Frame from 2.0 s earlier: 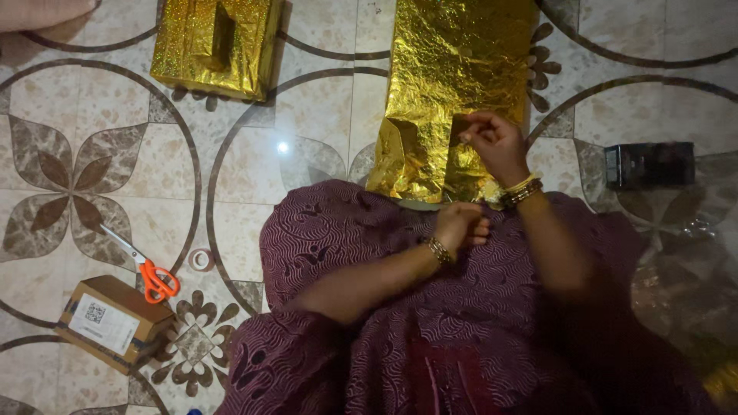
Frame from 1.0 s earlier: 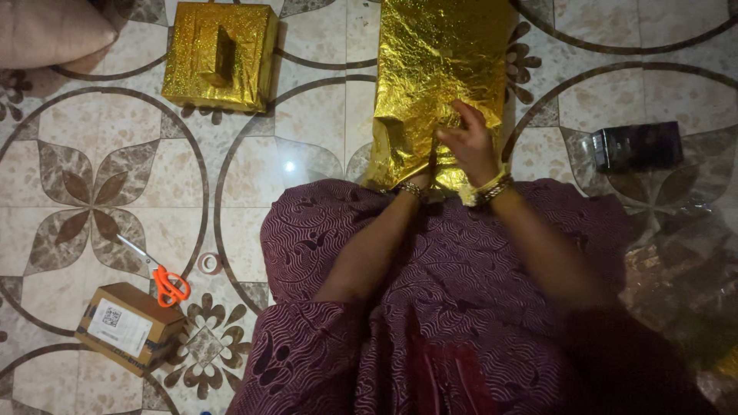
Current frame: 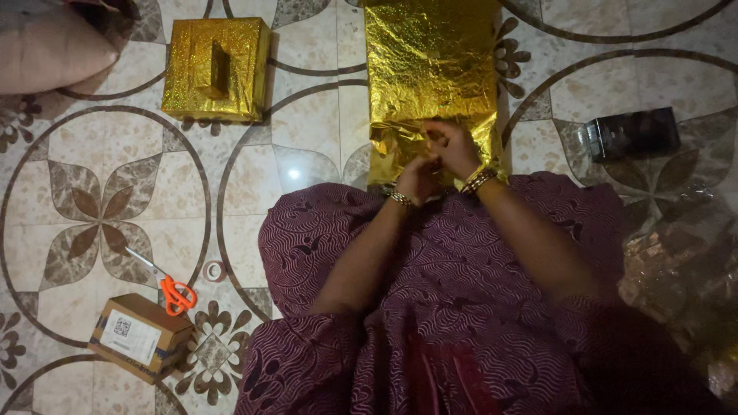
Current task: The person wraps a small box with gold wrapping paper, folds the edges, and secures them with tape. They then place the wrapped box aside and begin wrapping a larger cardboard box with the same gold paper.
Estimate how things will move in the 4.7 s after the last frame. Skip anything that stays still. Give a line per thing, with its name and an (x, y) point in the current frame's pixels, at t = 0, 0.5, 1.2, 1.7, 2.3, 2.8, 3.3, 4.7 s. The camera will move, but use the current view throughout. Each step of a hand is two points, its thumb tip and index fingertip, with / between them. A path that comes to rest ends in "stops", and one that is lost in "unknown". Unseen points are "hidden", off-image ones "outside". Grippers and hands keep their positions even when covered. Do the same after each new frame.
left hand: (433, 155)/(445, 153) (424, 143)/(435, 149) (429, 149)/(436, 149) (433, 149)/(435, 154) (436, 163)/(443, 168) (442, 167)/(445, 173) (451, 169)/(454, 175) (474, 172)/(469, 179)
right hand: (428, 144)/(422, 125) (433, 147)/(426, 128) (433, 142)/(430, 127) (441, 146)/(437, 142) (461, 138)/(451, 137) (458, 161)/(449, 160) (454, 137)/(446, 122) (607, 74)/(609, 73)

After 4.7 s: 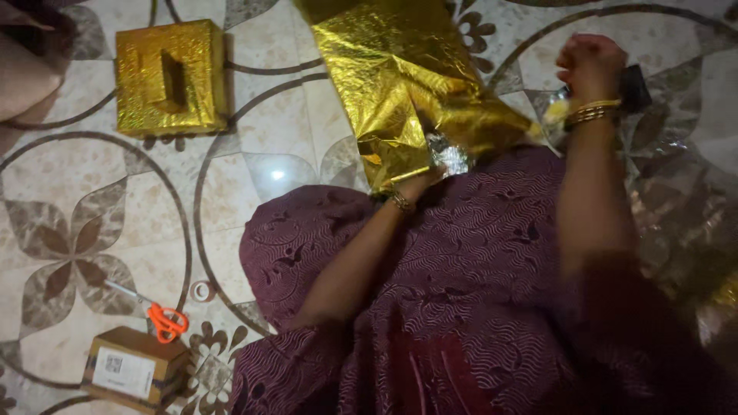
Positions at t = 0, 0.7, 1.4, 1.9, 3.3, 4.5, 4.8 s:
large box covered in gold wrapping paper: (394, 67) (398, 67) (396, 68) (396, 66) (377, 54) (394, 52) (397, 51)
left hand: (449, 160)/(446, 168) (469, 196)/(461, 188) (468, 198)/(455, 186) (469, 192)/(462, 178) (365, 107)/(359, 103) (396, 144)/(383, 98) (395, 143)/(385, 98)
right hand: (566, 47)/(568, 45) (596, 90)/(589, 85) (600, 80)/(607, 75) (585, 84)/(598, 77) (414, 115)/(413, 94) (498, 107)/(513, 76) (542, 75)/(550, 52)

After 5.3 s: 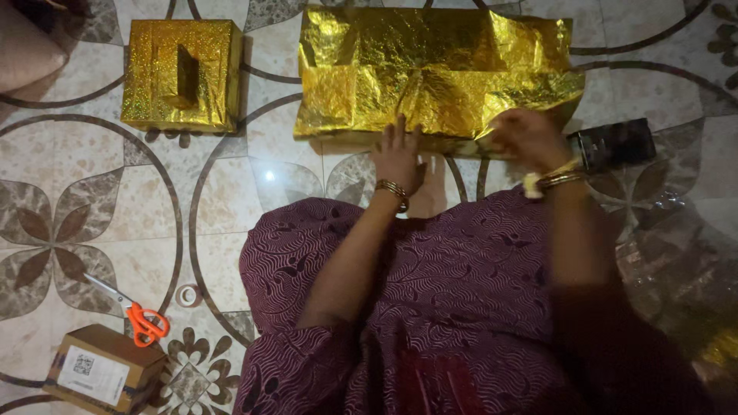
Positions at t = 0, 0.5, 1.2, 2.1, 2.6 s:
large box covered in gold wrapping paper: (429, 74) (432, 69) (410, 87) (431, 70) (426, 61)
left hand: (425, 164)/(419, 123) (411, 154)/(387, 115) (354, 110)/(332, 113) (371, 138)/(356, 103) (375, 139)/(345, 102)
right hand: (502, 125)/(498, 127) (471, 129)/(470, 142) (479, 107)/(474, 111) (480, 131)/(495, 93) (471, 125)/(486, 92)

